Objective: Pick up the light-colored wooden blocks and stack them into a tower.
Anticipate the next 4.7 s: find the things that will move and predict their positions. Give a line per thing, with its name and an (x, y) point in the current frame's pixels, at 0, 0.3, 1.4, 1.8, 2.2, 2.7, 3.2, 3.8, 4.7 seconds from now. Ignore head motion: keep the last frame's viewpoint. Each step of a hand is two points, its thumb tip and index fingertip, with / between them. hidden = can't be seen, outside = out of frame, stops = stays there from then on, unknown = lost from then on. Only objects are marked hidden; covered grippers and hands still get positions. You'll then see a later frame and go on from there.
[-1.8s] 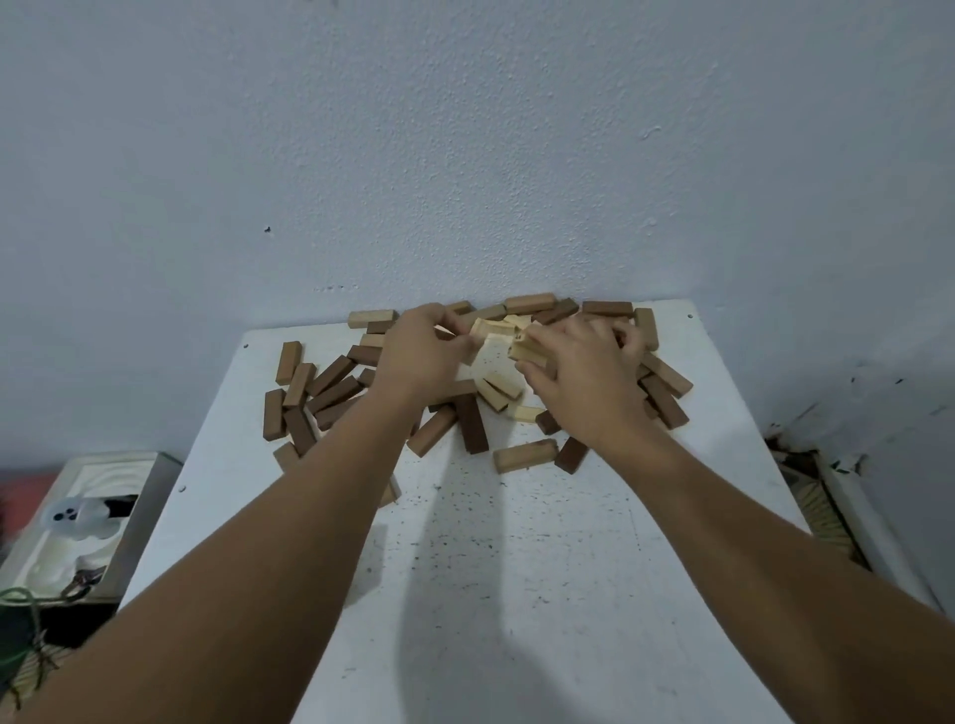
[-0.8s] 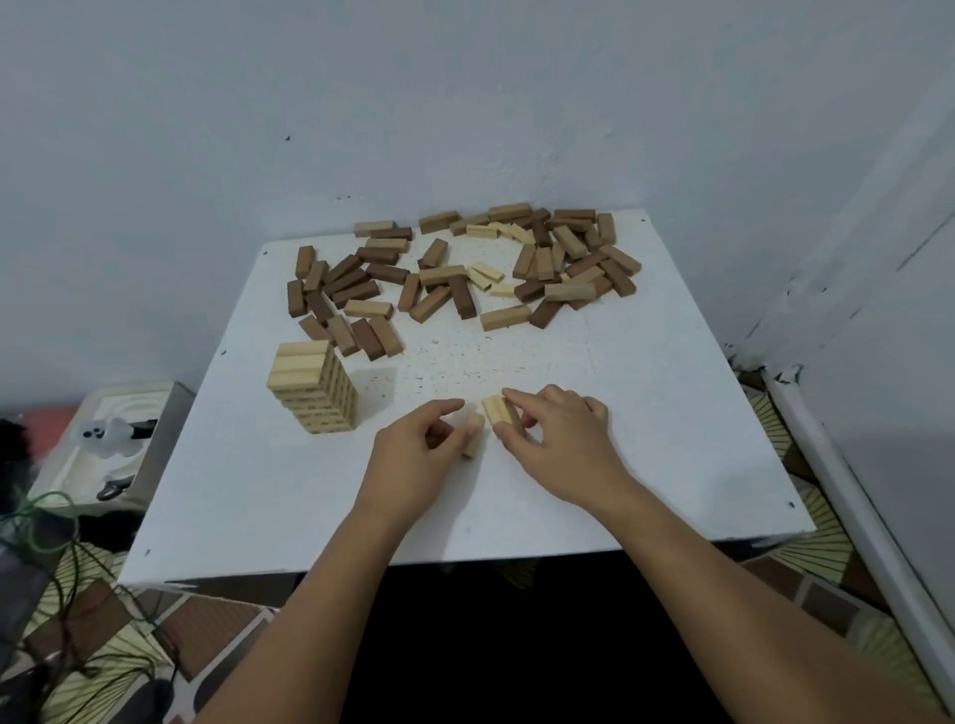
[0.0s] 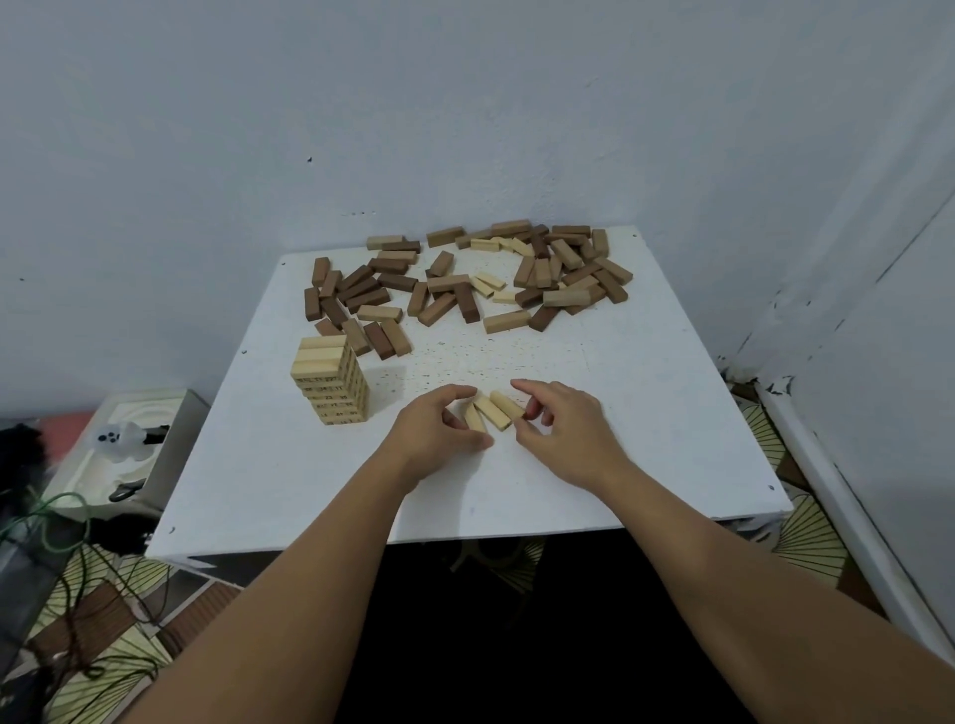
light wooden block: (473, 419) (470, 415) (477, 425) (476, 426) (477, 429) (477, 430) (478, 426) (390, 324) (295, 349)
light wooden block: (491, 412) (491, 413) (492, 423) (491, 424) (491, 428) (492, 428) (493, 426) (407, 323) (311, 346)
light wooden block: (507, 406) (511, 397) (505, 416) (504, 423) (506, 425) (505, 426) (507, 425) (422, 321) (323, 343)
left hand: (493, 434)/(480, 391) (499, 436)/(465, 385) (496, 448)/(487, 402) (495, 452)/(487, 409) (494, 457)/(481, 391) (498, 452)/(484, 402) (499, 444)/(487, 399) (413, 346)/(406, 285) (308, 369)/(316, 324)
right hand: (517, 418)/(510, 382) (518, 409)/(511, 388) (506, 438)/(503, 385) (504, 439)/(502, 395) (502, 448)/(501, 395) (499, 447)/(493, 403) (500, 447)/(495, 403) (413, 349)/(410, 295) (311, 364)/(320, 323)

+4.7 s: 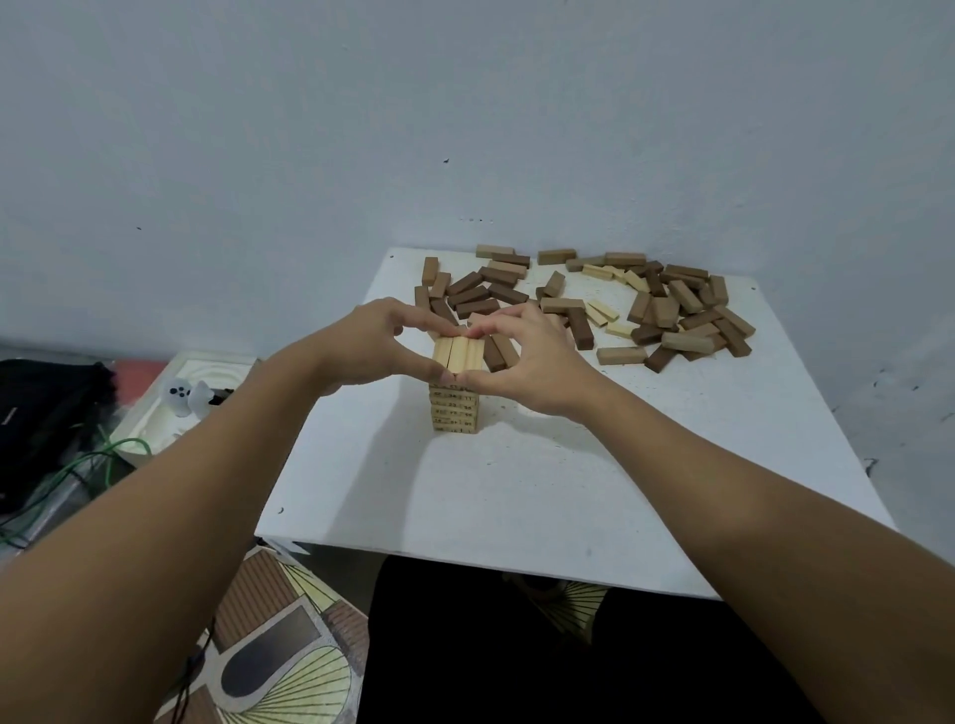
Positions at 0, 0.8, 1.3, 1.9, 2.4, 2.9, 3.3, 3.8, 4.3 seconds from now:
left hand: (453, 377)/(467, 332) (432, 381)/(443, 323) (437, 376)/(448, 331) (429, 377)/(443, 318) (431, 380)/(445, 333) (431, 380)/(446, 334) (430, 364)/(434, 303) (541, 254)/(519, 264) (624, 327)/(598, 314)
right hand: (456, 373)/(464, 331) (463, 383)/(473, 325) (458, 380)/(467, 333) (456, 382)/(469, 325) (450, 380)/(463, 328) (449, 378)/(460, 329) (457, 356)/(469, 315) (610, 351)/(608, 341) (645, 334)/(641, 319)

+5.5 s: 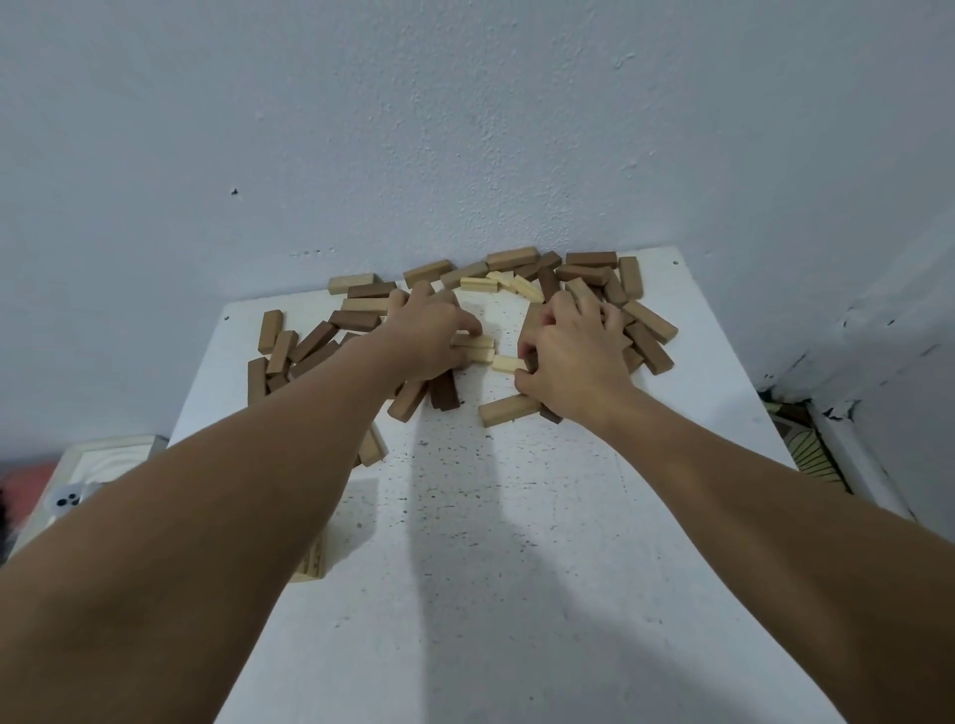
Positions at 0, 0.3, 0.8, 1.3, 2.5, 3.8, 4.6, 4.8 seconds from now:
light wooden block: (475, 355) (465, 320) (478, 451) (476, 570) (481, 572) (492, 566) stops
light wooden block: (475, 342) (474, 331) (494, 455) (498, 566) (502, 570) (495, 579) stops
light wooden block: (509, 364) (521, 349) (552, 430) (532, 557) (522, 575) (499, 601) stops
left hand: (470, 353)/(480, 328) (470, 341)/(464, 312) (498, 473)/(479, 438) (491, 599)/(463, 529) (480, 596)/(480, 544) (485, 626)/(471, 549) stops
right hand: (518, 367)/(522, 355) (527, 357)/(535, 349) (556, 442)/(569, 434) (522, 575)/(532, 512) (529, 585)/(518, 518) (513, 609)/(535, 581) (511, 609)/(530, 567) (511, 609)/(530, 567)

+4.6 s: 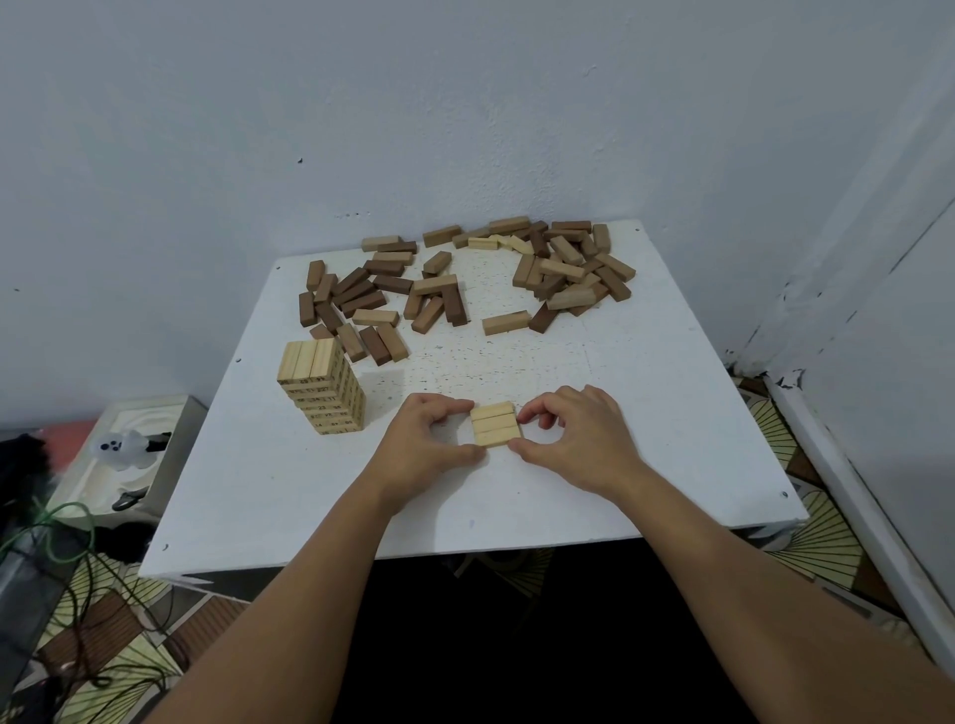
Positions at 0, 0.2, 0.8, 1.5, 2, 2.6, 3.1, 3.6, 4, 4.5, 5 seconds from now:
light wooden block: (492, 411) (493, 411) (493, 412) (491, 366) (386, 307) (302, 334) stops
light wooden block: (494, 424) (494, 423) (494, 424) (493, 380) (385, 325) (299, 347) stops
light wooden block: (497, 436) (497, 437) (497, 437) (494, 395) (383, 341) (296, 360) stops
left hand: (487, 449)/(476, 403) (486, 449)/(477, 403) (486, 448)/(478, 405) (479, 410)/(476, 356) (363, 352)/(370, 301) (275, 373)/(284, 325) (273, 376)/(289, 329) (280, 378)/(288, 330) (279, 377)/(285, 331) (276, 379)/(282, 332) (254, 345)/(258, 304)
right hand: (506, 436)/(521, 415) (506, 436)/(521, 414) (510, 431)/(508, 385) (507, 405)/(499, 357) (399, 350)/(397, 294) (309, 365)/(307, 318) (307, 372)/(310, 327) (303, 372)/(311, 329) (306, 371)/(314, 327) (304, 375)/(315, 320) (320, 331)/(331, 312)

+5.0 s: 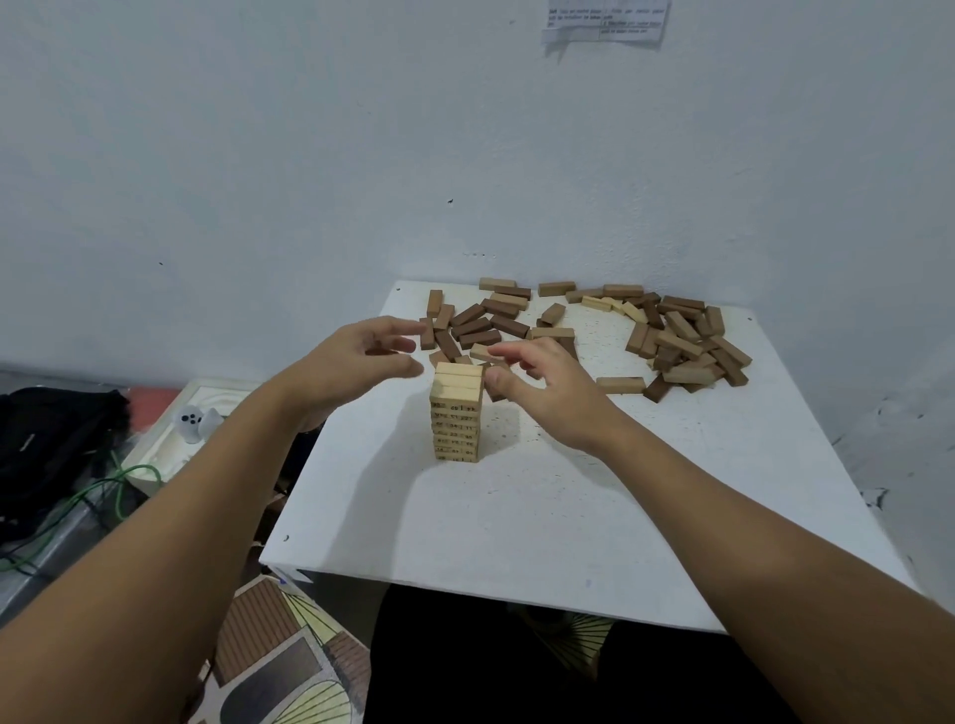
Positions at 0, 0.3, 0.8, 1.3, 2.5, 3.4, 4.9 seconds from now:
light wooden block: (595, 303) (595, 303) (595, 303) (603, 304) (593, 316) (608, 371) (586, 460)
light wooden block: (616, 305) (616, 305) (616, 305) (616, 305) (606, 311) (621, 362) (601, 473)
light wooden block: (634, 312) (634, 312) (634, 312) (638, 310) (625, 320) (652, 374) (614, 472)
left hand: (422, 367)/(431, 331) (465, 305)/(465, 312) (618, 327)/(611, 312) (591, 309)/(596, 290) (606, 315)/(609, 305) (622, 372)/(610, 367) (592, 467)/(593, 438)
right hand: (492, 368)/(488, 349) (549, 362)/(546, 351) (659, 357)/(656, 347) (640, 319)/(644, 319) (635, 314)/(638, 318) (656, 378)/(664, 386) (611, 483)/(613, 447)

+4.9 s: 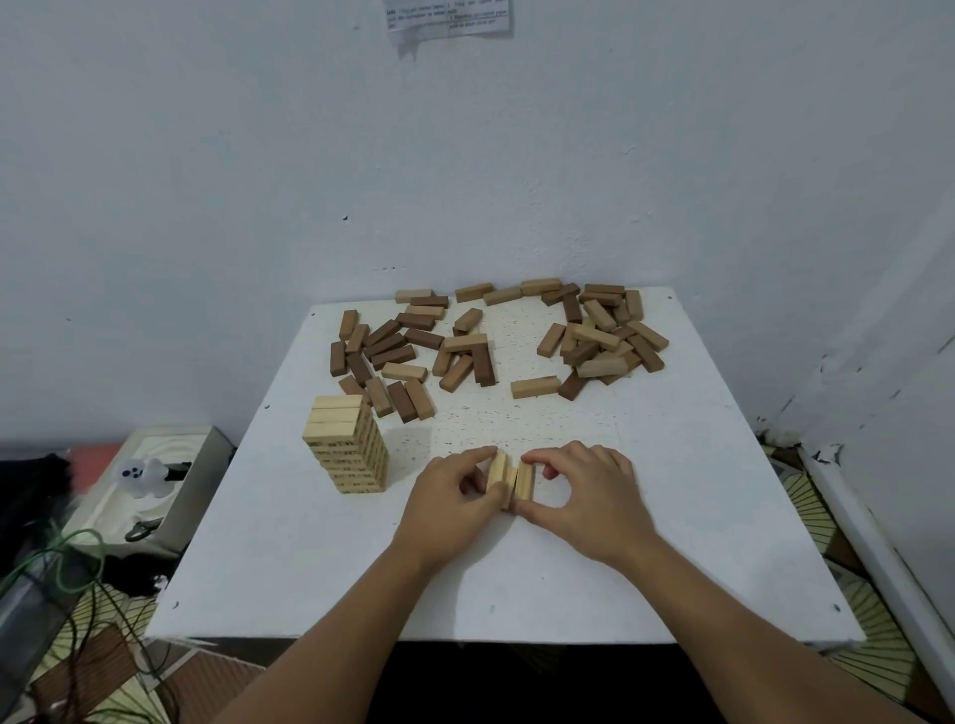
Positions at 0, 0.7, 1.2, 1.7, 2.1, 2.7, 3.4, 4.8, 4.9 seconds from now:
light wooden block: (497, 472) (500, 472) (499, 468) (505, 473) (500, 472) (497, 473) (499, 483) (301, 400) (305, 403)
light wooden block: (509, 485) (512, 487) (516, 478) (517, 481) (513, 478) (511, 477) (514, 485) (302, 401) (306, 405)
light wooden block: (524, 482) (525, 487) (530, 482) (530, 485) (524, 485) (523, 481) (528, 487) (335, 398) (338, 401)
left hand: (499, 481)/(501, 448) (510, 485)/(503, 453) (508, 478)/(499, 440) (507, 478)/(501, 447) (536, 499)/(507, 454) (526, 506)/(495, 439) (509, 509)/(512, 461) (312, 424)/(324, 373) (312, 428)/(326, 380)
right hand: (513, 497)/(522, 455) (509, 503)/(515, 452) (512, 496)/(524, 444) (532, 480)/(529, 444) (538, 481)/(530, 459) (534, 483)/(529, 449) (518, 504)/(524, 453) (315, 422)/(326, 371) (319, 426)/(329, 377)

